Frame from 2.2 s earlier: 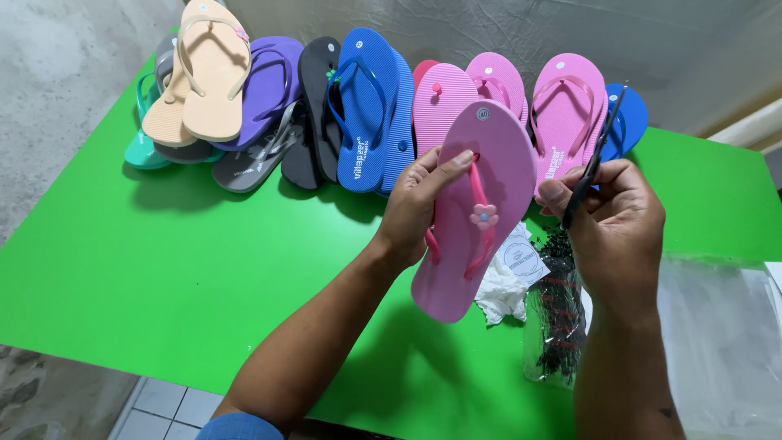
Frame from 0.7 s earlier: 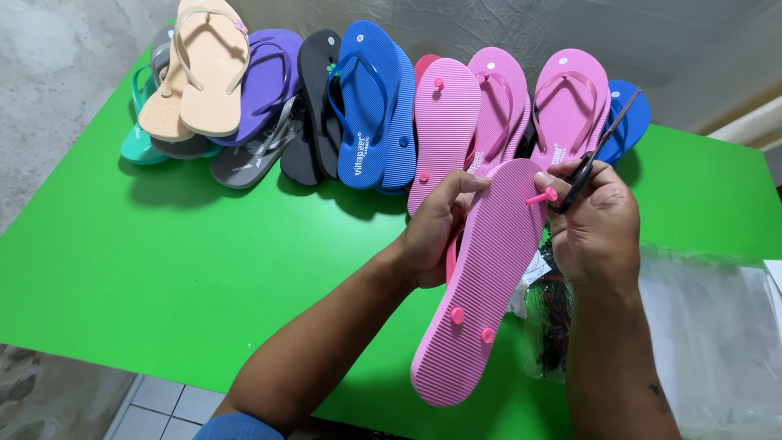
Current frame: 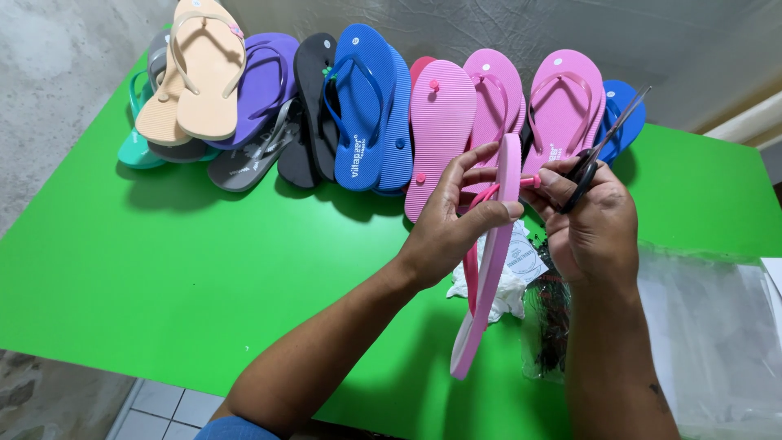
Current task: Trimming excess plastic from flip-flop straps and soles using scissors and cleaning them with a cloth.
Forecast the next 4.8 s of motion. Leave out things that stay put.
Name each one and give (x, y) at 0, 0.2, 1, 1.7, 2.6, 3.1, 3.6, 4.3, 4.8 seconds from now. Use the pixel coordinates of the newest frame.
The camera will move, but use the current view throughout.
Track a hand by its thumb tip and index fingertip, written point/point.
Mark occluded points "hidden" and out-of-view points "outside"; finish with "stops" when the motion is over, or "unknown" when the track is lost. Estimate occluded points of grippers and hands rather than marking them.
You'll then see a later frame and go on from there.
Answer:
pink flip-flop with pink flower: (491, 254) (491, 244) (428, 250) (404, 241) (399, 239) (402, 243) (402, 241) (401, 243) (425, 261)
black-handled scissors: (595, 155) (605, 155) (524, 223) (541, 227) (539, 230) (538, 226) (548, 223) (538, 230) (610, 170)
left hand: (522, 208)/(498, 141) (513, 207)/(493, 138) (449, 182)/(433, 143) (435, 163)/(444, 144) (429, 145)/(449, 139) (434, 171)/(439, 147) (432, 161)/(438, 143) (435, 172)/(440, 152) (459, 182)/(466, 175)
right hand: (543, 170)/(560, 167) (545, 184)/(565, 169) (525, 248)/(524, 269) (566, 252)/(553, 275) (577, 260)/(548, 283) (571, 256)/(548, 278) (576, 257)/(558, 275) (570, 259)/(553, 279) (534, 203)/(550, 176)

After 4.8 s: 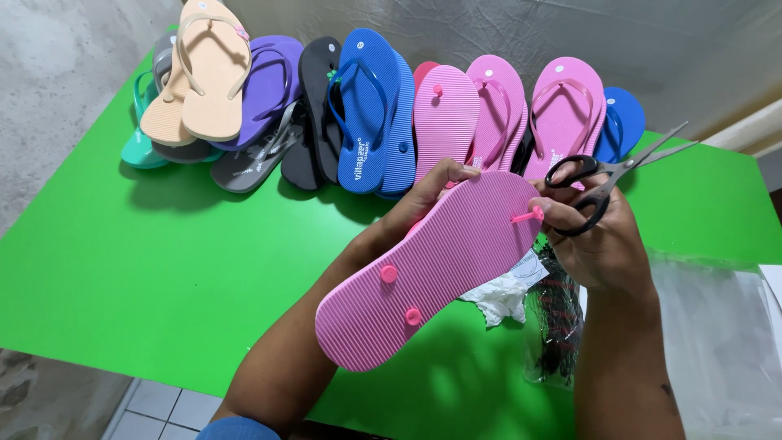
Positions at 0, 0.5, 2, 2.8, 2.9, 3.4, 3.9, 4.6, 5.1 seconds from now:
pink flip-flop with pink flower: (430, 262) (435, 104) (477, 89) (472, 92) (482, 96) (585, 117) (599, 119) (578, 229) (528, 256)
black-handled scissors: (615, 175) (595, 184) (556, 226) (563, 224) (560, 228) (555, 229) (556, 233) (708, 171) (640, 179)
left hand: (464, 184)/(472, 177) (522, 198)/(491, 152) (496, 183)/(480, 187) (496, 183)/(481, 181) (496, 184)/(482, 182) (489, 194)/(481, 173) (490, 197)/(483, 178) (528, 300)/(544, 283) (521, 233)/(508, 209)
right hand: (539, 206)/(555, 179) (533, 179)/(549, 186) (555, 269)/(596, 253) (567, 267)/(610, 247) (570, 272)/(611, 250) (565, 272)/(608, 254) (574, 270)/(609, 256) (631, 196)/(679, 182) (580, 213)/(610, 191)

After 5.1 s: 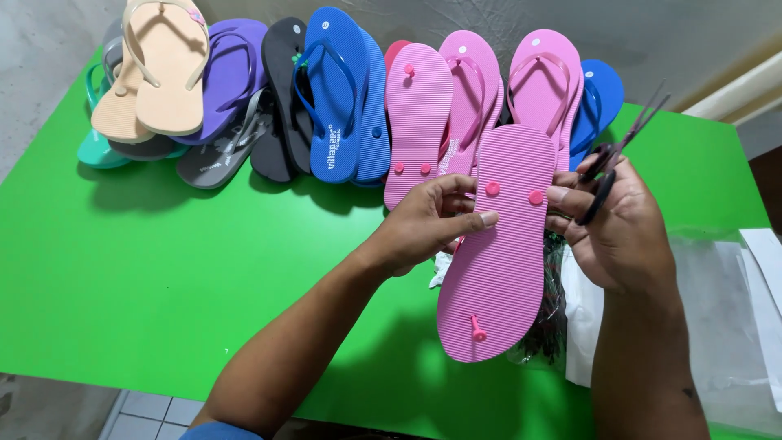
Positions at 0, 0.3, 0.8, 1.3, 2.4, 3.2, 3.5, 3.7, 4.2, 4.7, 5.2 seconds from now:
pink flip-flop with pink flower: (503, 242) (502, 255) (502, 258) (493, 255) (482, 130) (492, 159) (507, 177) (493, 185) (484, 210) (475, 221) (461, 221)
black-handled scissors: (613, 156) (609, 154) (585, 164) (583, 161) (602, 154) (605, 158) (606, 157) (581, 168) (576, 168) (572, 173) (567, 193)
left hand: (494, 219)/(482, 194) (493, 219)/(477, 205) (501, 222)/(476, 207) (500, 211)/(482, 201) (464, 200)/(467, 179) (477, 221)/(489, 204) (486, 240)/(495, 219) (451, 163)/(473, 147) (477, 195)/(467, 148) (488, 187)/(486, 155) (473, 177)/(478, 157)
right hand: (554, 194)/(584, 170) (550, 194)/(586, 165) (542, 192)/(573, 166) (538, 186)/(557, 179) (544, 185)/(576, 168) (541, 194)/(577, 168) (543, 189)/(577, 169) (525, 201)/(561, 177) (510, 188)/(520, 175) (510, 205)/(515, 199) (558, 220)/(537, 211)

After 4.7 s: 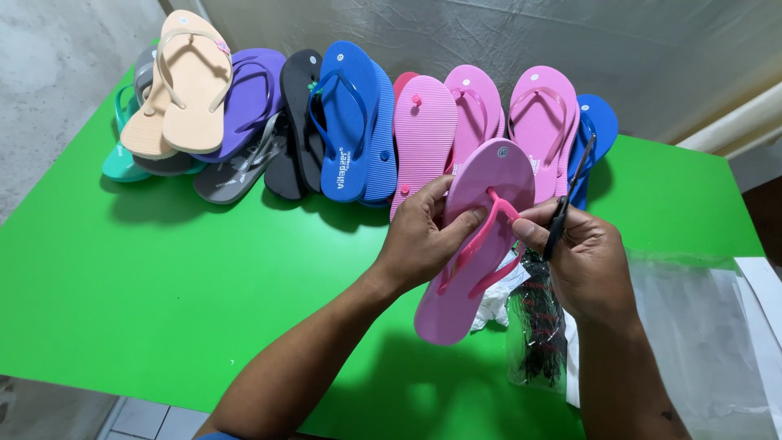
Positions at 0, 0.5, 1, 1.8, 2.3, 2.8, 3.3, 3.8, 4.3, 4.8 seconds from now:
pink flip-flop with pink flower: (477, 242) (464, 242) (468, 242) (477, 267) (453, 231) (445, 230) (441, 229) (444, 231) (451, 220) (476, 188)
black-handled scissors: (567, 199) (563, 218) (599, 192) (451, 187) (566, 199) (507, 272) (499, 267) (562, 206) (534, 227) (560, 208)
left hand: (489, 210)/(487, 181) (475, 201)/(480, 182) (472, 207)/(483, 187) (487, 217)/(490, 204) (469, 207)/(481, 189) (459, 212)/(470, 197) (451, 207)/(466, 183) (431, 167)/(430, 163) (423, 162)/(434, 153) (473, 212)/(470, 184)
right hand: (510, 228)/(514, 223) (555, 243)/(535, 234) (566, 215)/(571, 228) (505, 242)/(526, 247) (540, 213)/(535, 231) (497, 312)/(514, 314) (486, 305)/(509, 312) (527, 229)/(518, 226) (492, 251)/(522, 228) (506, 232)/(548, 211)

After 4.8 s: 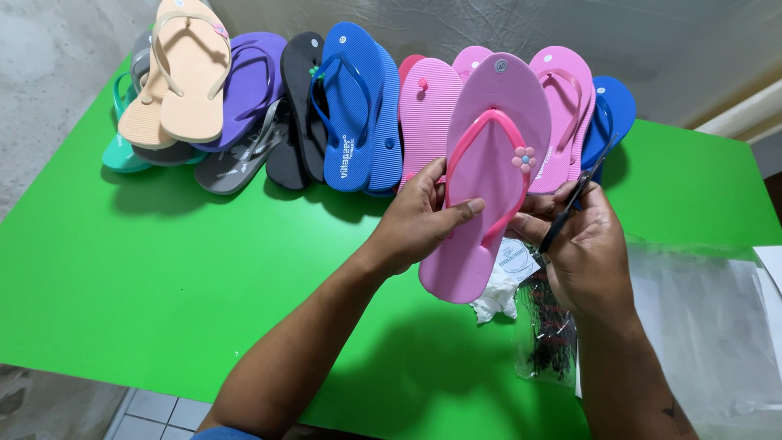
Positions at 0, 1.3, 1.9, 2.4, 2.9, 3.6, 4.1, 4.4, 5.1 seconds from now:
pink flip-flop with pink flower: (486, 177) (491, 236) (488, 268) (420, 312) (432, 324) stops
pink flip-flop with green flower: (426, 127) (426, 127) (426, 127) (426, 127) (426, 127) (442, 135) (445, 90) (462, 114) (590, 201)
black-handled scissors: (575, 198) (625, 189) (632, 192) (698, 189) (749, 189) (765, 198) (754, 198) (735, 193) (713, 197)
left hand: (482, 202)/(480, 173) (476, 232)/(520, 254) (488, 216)/(475, 225) (426, 281)/(370, 221) (432, 200)/(394, 154) (455, 189)/(409, 130) (458, 164)/(388, 106) (434, 166)/(443, 97) (426, 127)/(454, 124)
right hand: (517, 223)/(562, 201) (558, 191)/(587, 193) (562, 188)/(592, 189) (633, 173)/(674, 178) (678, 171)/(715, 178) (704, 171)/(735, 178) (684, 172)/(718, 179) (654, 174)/(692, 179) (638, 178)/(688, 183)

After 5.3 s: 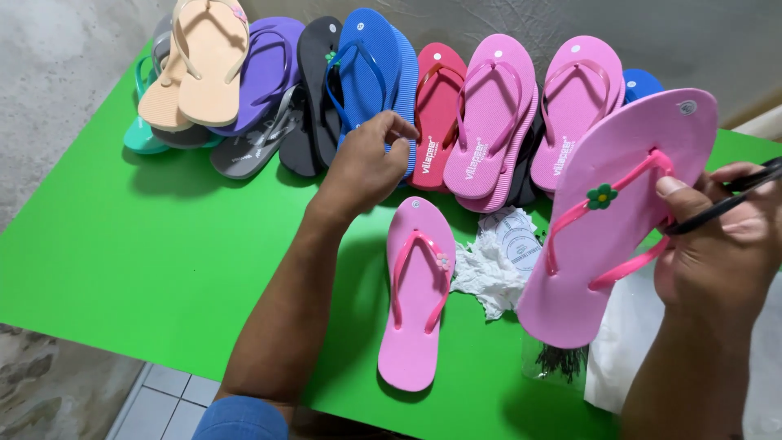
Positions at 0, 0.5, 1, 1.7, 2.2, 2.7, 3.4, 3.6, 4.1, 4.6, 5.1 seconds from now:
pink flip-flop with green flower: (611, 214) (500, 248) (478, 264) (477, 248) (463, 236) (454, 243) (453, 248) (450, 252) (469, 248) (480, 228) (497, 230)
black-handled scissors: (739, 196) (585, 204) (589, 199) (634, 192) (610, 237) (555, 254) (561, 246) (572, 228) (601, 210) (606, 208) (617, 197)
left hand: (399, 142)/(416, 141) (496, 171)/(502, 178) (500, 175)/(502, 166) (511, 183)/(518, 171) (497, 190)/(510, 167) (494, 204)/(505, 180) (498, 200)/(507, 179) (489, 182)/(491, 159) (457, 170)/(504, 156) (448, 153)/(478, 135) (450, 159)/(487, 132)
right hand: (666, 181)/(721, 182) (534, 214)/(574, 199) (542, 200)/(571, 192) (588, 191)/(619, 183) (560, 258)/(567, 266) (551, 289)/(598, 281) (576, 275)/(617, 278) (547, 261)/(636, 276) (561, 232)/(602, 268) (562, 228)/(602, 265) (570, 216)/(572, 236)

